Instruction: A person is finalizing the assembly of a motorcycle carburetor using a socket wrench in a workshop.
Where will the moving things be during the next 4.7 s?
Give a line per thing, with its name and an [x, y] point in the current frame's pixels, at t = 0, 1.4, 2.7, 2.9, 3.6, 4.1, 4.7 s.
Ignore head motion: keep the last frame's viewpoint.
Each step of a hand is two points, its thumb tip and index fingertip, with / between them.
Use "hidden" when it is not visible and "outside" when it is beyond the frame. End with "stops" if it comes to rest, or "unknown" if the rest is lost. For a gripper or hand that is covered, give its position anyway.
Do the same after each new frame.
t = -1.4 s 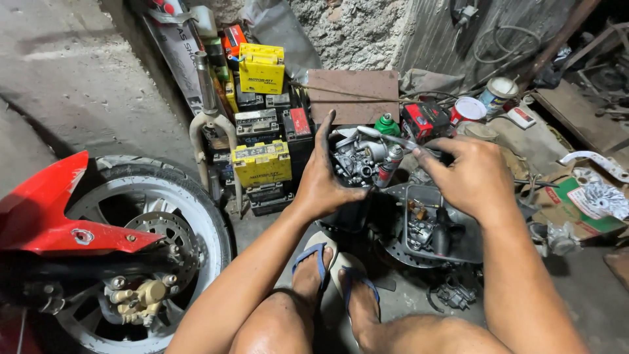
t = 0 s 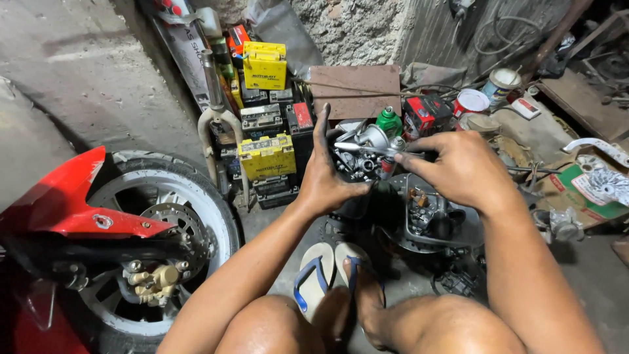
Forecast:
silver metal carburetor: [360, 157] [364, 163] [364, 152] [358, 138] [372, 139] stops
slim gray toothbrush-like tool: [381, 151] [382, 159] [386, 147] [399, 137] [399, 141] [402, 146] [394, 144]
left hand: [366, 188]/[324, 109] [383, 193]/[322, 111] [368, 184]/[330, 105] [362, 171]/[329, 86] [372, 175]/[339, 85] [380, 178]/[341, 91] [383, 177]/[335, 93]
right hand: [407, 163]/[419, 148] [410, 169]/[411, 163] [411, 159]/[419, 144] [418, 150]/[426, 139] [421, 155]/[432, 144] [424, 158]/[429, 151] [417, 156]/[423, 149]

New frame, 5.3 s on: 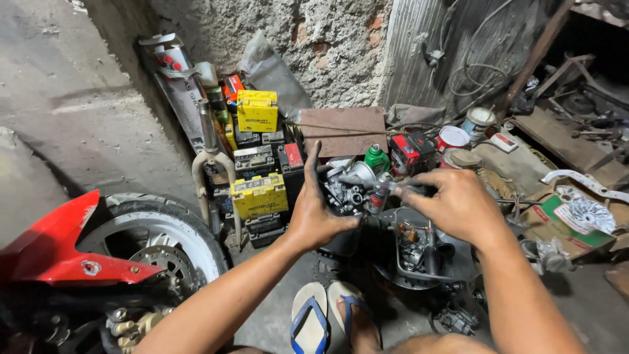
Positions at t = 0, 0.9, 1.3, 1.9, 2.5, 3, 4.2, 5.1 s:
silver metal carburetor: [347, 187] [340, 188] [345, 183] [353, 173] [336, 164] [330, 164] [345, 177] [347, 177]
slim gray toothbrush-like tool: [389, 186] [388, 176] [378, 182] [379, 176] [364, 184] [363, 190] [381, 181] [382, 183]
left hand: [360, 220]/[315, 143] [347, 219]/[313, 143] [355, 213]/[315, 142] [373, 197]/[318, 135] [361, 188]/[295, 136] [352, 190]/[290, 144] [359, 208]/[319, 144] [360, 210]/[324, 146]
right hand: [412, 199]/[416, 189] [408, 188]/[421, 178] [403, 196]/[412, 183] [401, 190]/[403, 183] [388, 197]/[390, 196] [388, 206]/[389, 201] [401, 190]/[413, 185] [401, 190]/[413, 187]

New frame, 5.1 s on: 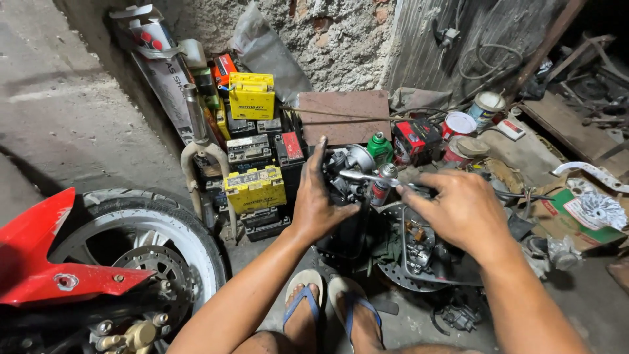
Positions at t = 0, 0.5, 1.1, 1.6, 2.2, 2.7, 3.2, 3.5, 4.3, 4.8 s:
silver metal carburetor: [347, 174] [343, 174] [336, 174] [338, 178] [333, 173] [332, 173] [327, 172] [327, 172] [329, 171] [333, 174]
left hand: [360, 209]/[321, 140] [356, 209]/[320, 141] [352, 207]/[307, 145] [352, 212]/[314, 143] [357, 204]/[294, 136] [355, 202]/[290, 142] [352, 200]/[286, 142] [352, 199]/[289, 140] [353, 201]/[291, 141] [347, 205]/[302, 146]
right hand: [407, 191]/[419, 185] [410, 191]/[424, 183] [413, 193]/[421, 185] [407, 195]/[412, 187] [413, 196]/[417, 187] [407, 191]/[407, 184] [403, 188]/[407, 182] [397, 192]/[402, 185] [402, 192]/[404, 186] [398, 188]/[403, 180]

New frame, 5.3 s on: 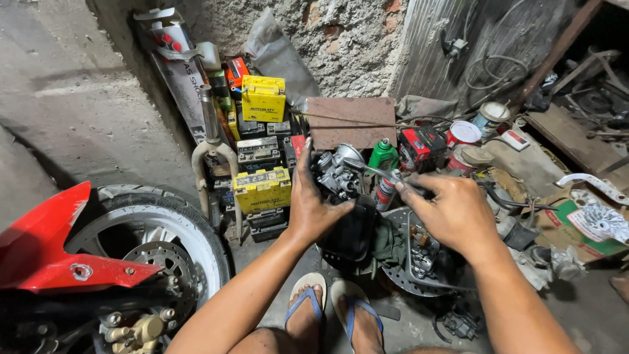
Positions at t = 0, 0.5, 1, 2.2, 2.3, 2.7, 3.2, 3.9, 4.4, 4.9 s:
silver metal carburetor: [338, 173] [336, 172] [336, 170] [332, 173] [330, 173] [335, 172] [344, 172] [345, 172] [347, 175] [351, 180]
slim gray toothbrush-like tool: [389, 177] [389, 178] [389, 175] [371, 180] [377, 171] [388, 175] [387, 186] [403, 165] [392, 173] [395, 172]
left hand: [354, 204]/[306, 143] [356, 204]/[303, 141] [355, 202]/[300, 142] [349, 203]/[299, 142] [349, 201]/[297, 142] [355, 202]/[302, 139] [355, 204]/[320, 146] [357, 205]/[319, 145] [356, 209]/[331, 151] [351, 204]/[356, 157]
right hand: [408, 190]/[411, 186] [415, 196]/[413, 189] [413, 191]/[413, 187] [394, 190]/[399, 187] [401, 187]/[406, 180] [410, 193]/[416, 187] [407, 199]/[413, 192] [423, 187]/[426, 182] [411, 185]/[413, 182] [414, 187]/[415, 183]

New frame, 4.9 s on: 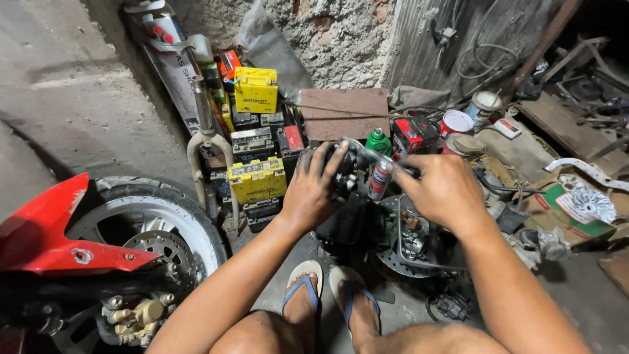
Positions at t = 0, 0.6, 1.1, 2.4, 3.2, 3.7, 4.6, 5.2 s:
silver metal carburetor: [341, 169] [345, 165] [352, 143] [339, 159] [336, 162] stops
slim gray toothbrush-like tool: [383, 159] [391, 160] [390, 127] [374, 159] [384, 177] [387, 183] [387, 188] [373, 191]
left hand: [343, 192]/[345, 145] [340, 186]/[351, 139] [347, 173]/[357, 110] [342, 185]/[343, 138] [341, 192]/[320, 137] [343, 195]/[317, 135] [344, 193]/[302, 129] [348, 195]/[308, 130]
right hand: [401, 173]/[402, 170] [409, 178]/[411, 167] [410, 151]/[415, 143] [390, 185]/[397, 177] [391, 192]/[388, 186] [390, 192]/[387, 185] [387, 195]/[384, 187] [386, 209]/[384, 200]

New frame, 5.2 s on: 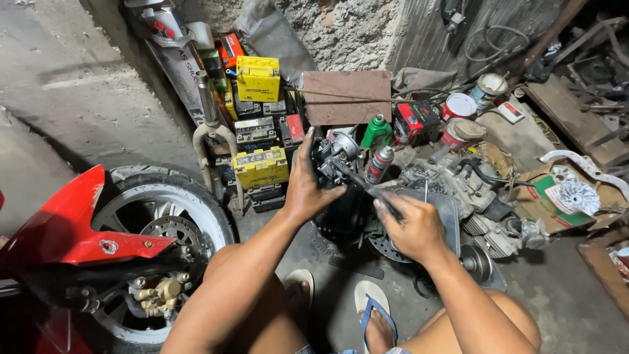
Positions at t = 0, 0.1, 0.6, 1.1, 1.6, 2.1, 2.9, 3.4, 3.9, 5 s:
silver metal carburetor: [333, 158] [333, 158] [322, 148] [319, 153] [326, 155] [332, 161] [320, 158] [321, 156] [325, 160] [326, 163]
slim gray toothbrush-like tool: [370, 189] [365, 192] [341, 194] [383, 183] [369, 179] stops
left hand: [346, 190]/[310, 129] [345, 188]/[309, 131] [343, 173]/[292, 124] [344, 177]/[279, 120] [349, 182]/[290, 121] [348, 191]/[304, 126] [341, 183]/[285, 124] [336, 181]/[287, 127] [331, 189]/[301, 132] [331, 194]/[312, 134]
right hand: [380, 207]/[379, 197] [376, 214]/[375, 203] [353, 225]/[352, 214] [388, 192]/[385, 183] [371, 190]/[369, 181] [375, 193]/[373, 187] [375, 194]/[372, 184] [377, 192]/[377, 176] [377, 192]/[378, 177] [373, 197]/[370, 186]

